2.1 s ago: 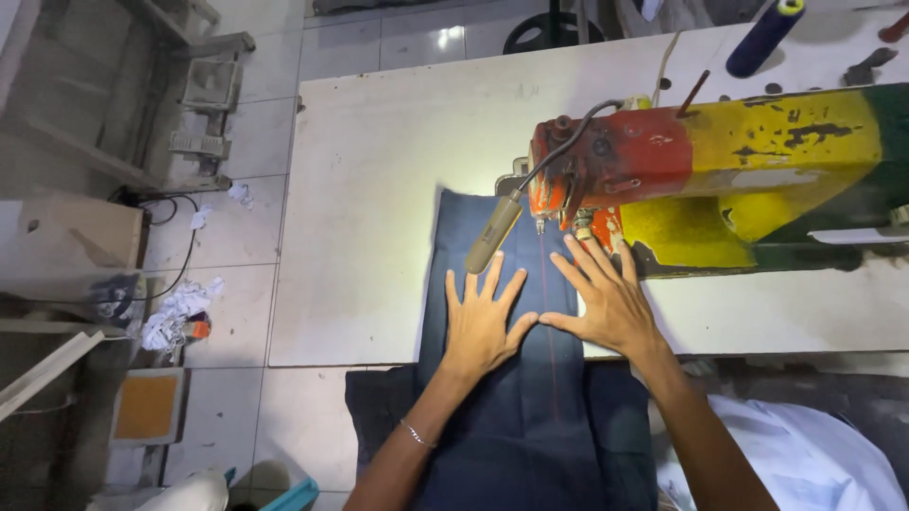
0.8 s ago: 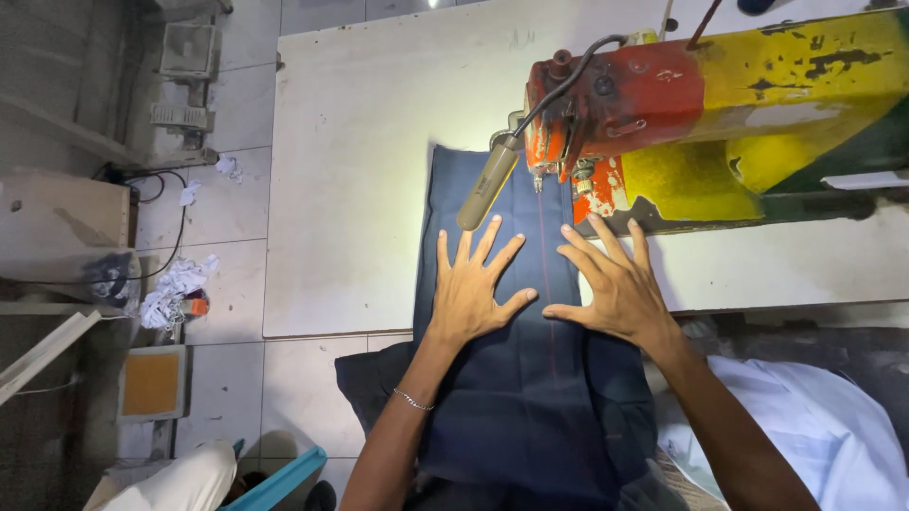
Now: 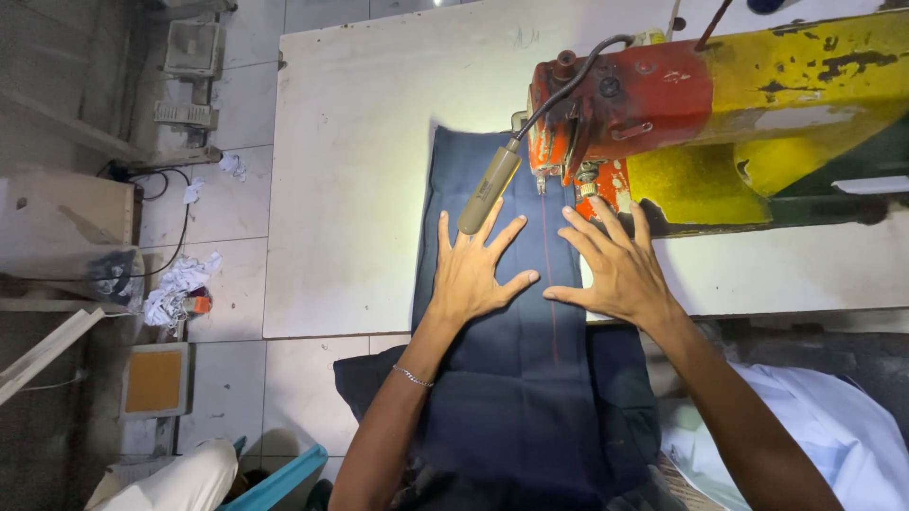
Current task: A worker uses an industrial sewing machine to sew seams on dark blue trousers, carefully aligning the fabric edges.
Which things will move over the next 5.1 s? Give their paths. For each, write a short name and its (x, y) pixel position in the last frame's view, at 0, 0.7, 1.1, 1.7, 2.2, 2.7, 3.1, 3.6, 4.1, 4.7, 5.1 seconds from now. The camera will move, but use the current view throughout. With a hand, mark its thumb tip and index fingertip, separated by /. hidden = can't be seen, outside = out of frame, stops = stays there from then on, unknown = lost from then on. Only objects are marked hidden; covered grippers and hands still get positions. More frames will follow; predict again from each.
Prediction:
left hand: (536, 276)/(524, 219) (531, 300)/(528, 251) (425, 339)/(415, 366) (415, 347)/(402, 334) (547, 302)/(528, 264) (545, 305)/(528, 262) (546, 295)/(529, 252) (549, 301)/(531, 256) (550, 300)/(532, 251) (548, 295)/(530, 246) (547, 293)/(530, 243)
right hand: (545, 294)/(563, 232) (549, 323)/(552, 264) (565, 358)/(586, 334) (571, 389)/(579, 391) (548, 312)/(556, 306) (544, 318)/(559, 312) (545, 313)/(558, 304) (547, 316)/(557, 307) (550, 325)/(558, 315) (548, 319)/(556, 309) (549, 316)/(556, 306)

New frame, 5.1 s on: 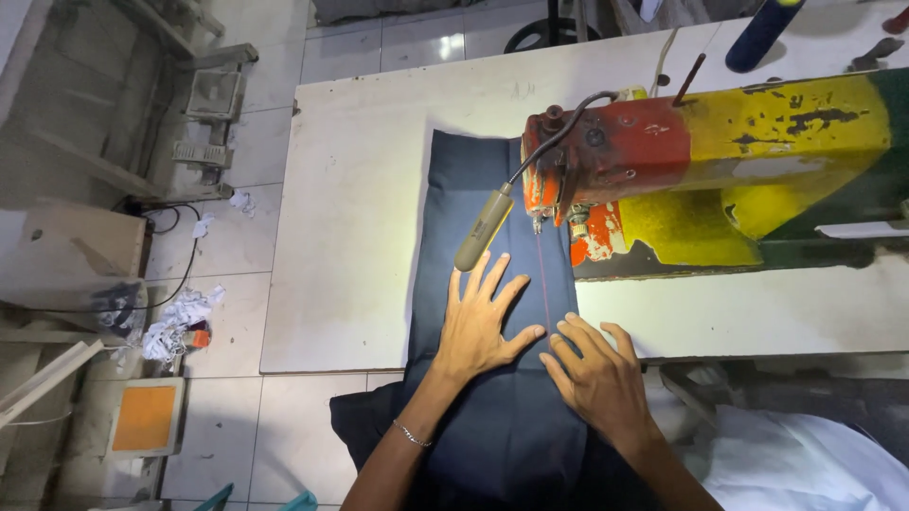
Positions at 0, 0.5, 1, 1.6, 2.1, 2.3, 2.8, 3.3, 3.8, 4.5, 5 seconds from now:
left hand: (543, 329)/(526, 280) (544, 329)/(528, 279) (548, 332)/(532, 280) (520, 321)/(506, 268) stops
right hand: (545, 353)/(552, 343) (545, 354)/(552, 343) (546, 326)/(556, 310) (556, 327)/(558, 266) stops

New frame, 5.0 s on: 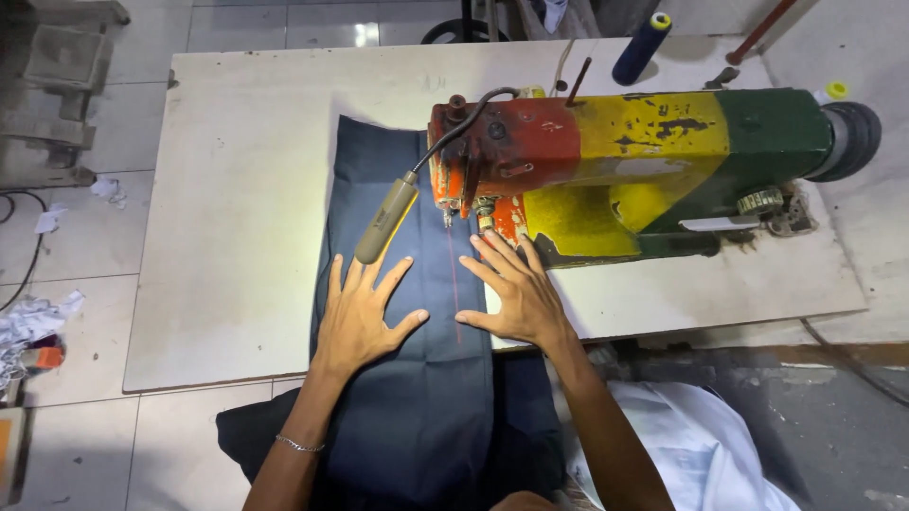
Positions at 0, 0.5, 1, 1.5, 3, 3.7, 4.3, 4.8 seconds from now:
dark blue trousers: (411, 349) (410, 349) (410, 350) (408, 346) (391, 347) (395, 365) (390, 357) (378, 362)
left hand: (424, 315)/(410, 261) (434, 320)/(423, 271) (448, 336)/(437, 277) (444, 333)/(434, 277) (302, 422)/(307, 406) (326, 462)/(315, 430) (292, 416)/(263, 393) (315, 337)/(296, 288)
right hand: (457, 320)/(461, 261) (458, 336)/(458, 284) (457, 346)/(459, 301) (451, 353)/(464, 309) outside/(478, 500) (465, 423)/(481, 367) (524, 459)/(538, 442) (457, 487)/(461, 496)

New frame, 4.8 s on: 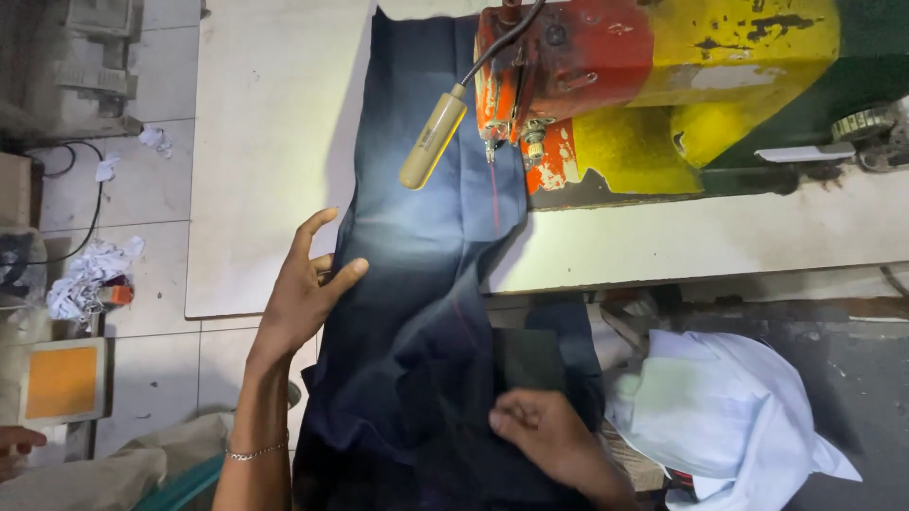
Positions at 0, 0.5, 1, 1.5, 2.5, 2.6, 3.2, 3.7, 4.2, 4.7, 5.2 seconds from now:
dark blue trousers: (423, 291) (433, 285) (445, 277) (446, 269) (438, 259) (437, 258) (429, 264) (436, 254) (435, 243) (438, 230) (433, 244)
left hand: (362, 261)/(341, 214) (369, 282)/(342, 217) (493, 261)/(476, 222) (489, 277)/(474, 222) (428, 233)/(404, 197) (344, 280)/(312, 274) (357, 317)/(318, 271) (501, 268)/(499, 233) (504, 262)/(496, 216) (498, 231)/(489, 182) (343, 258)/(326, 236)

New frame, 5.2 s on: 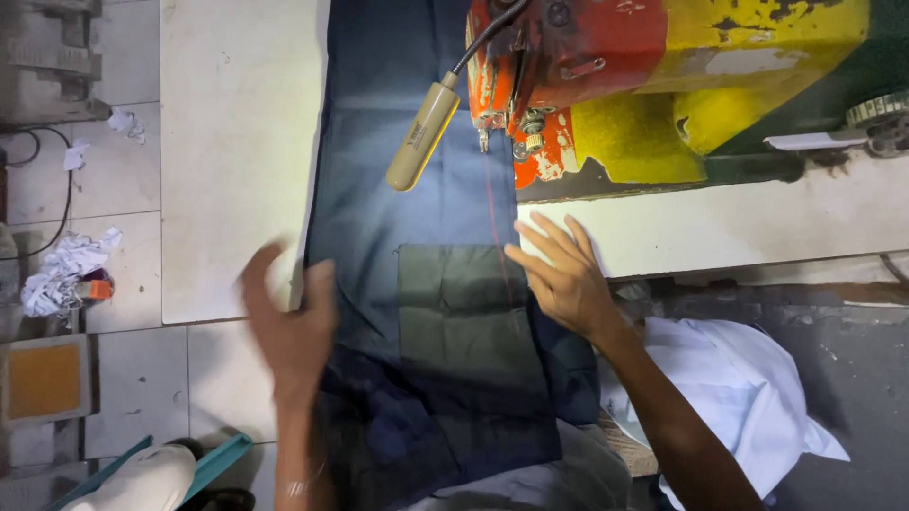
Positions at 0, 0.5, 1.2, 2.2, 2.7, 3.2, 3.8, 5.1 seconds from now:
dark blue trousers: (419, 247) (415, 250) (416, 238) (409, 228) (402, 223) (363, 235) (356, 242) (348, 234)
left hand: (321, 266)/(300, 244) (296, 322)/(260, 291) (413, 229)/(383, 201) (330, 168)/(336, 137) (323, 373)/(321, 357) (137, 192)/(57, 156) (501, 254)/(485, 202) (502, 248)/(474, 178)
right hand: (529, 264)/(506, 247) (518, 282)/(494, 267) (490, 281)/(490, 254) (492, 210)/(479, 195) (519, 243)/(477, 209) (499, 302)/(467, 279) (511, 331)/(479, 310) (494, 217)/(491, 160)

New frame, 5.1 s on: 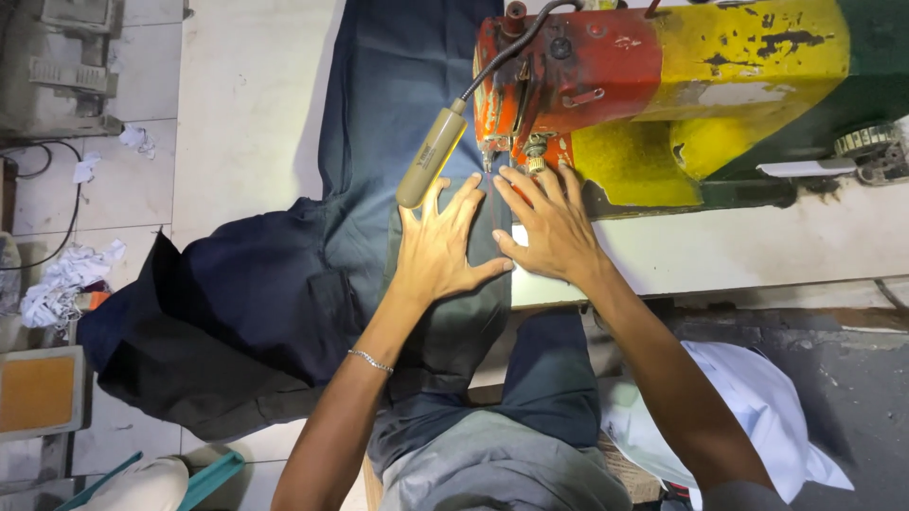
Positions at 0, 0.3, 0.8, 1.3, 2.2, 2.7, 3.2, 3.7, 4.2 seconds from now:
dark blue trousers: (358, 248) (355, 243) (354, 238) (355, 239) (354, 238) (350, 211) (338, 195) (331, 190) (329, 182)
left hand: (507, 264)/(481, 197) (506, 255)/(480, 183) (511, 241)/(475, 169) (516, 245)/(480, 171) (505, 295)/(491, 229) (504, 265)/(482, 197) (492, 243)/(473, 168) (489, 289)/(490, 232) (488, 274)/(491, 228)
right hand: (500, 234)/(497, 180) (497, 226)/(497, 170) (724, 174)/(750, 170) (714, 195)/(707, 196) (490, 272)/(498, 236) (490, 241)/(497, 208) (486, 227)/(486, 203) (667, 211)/(679, 197) (711, 195)/(775, 169)

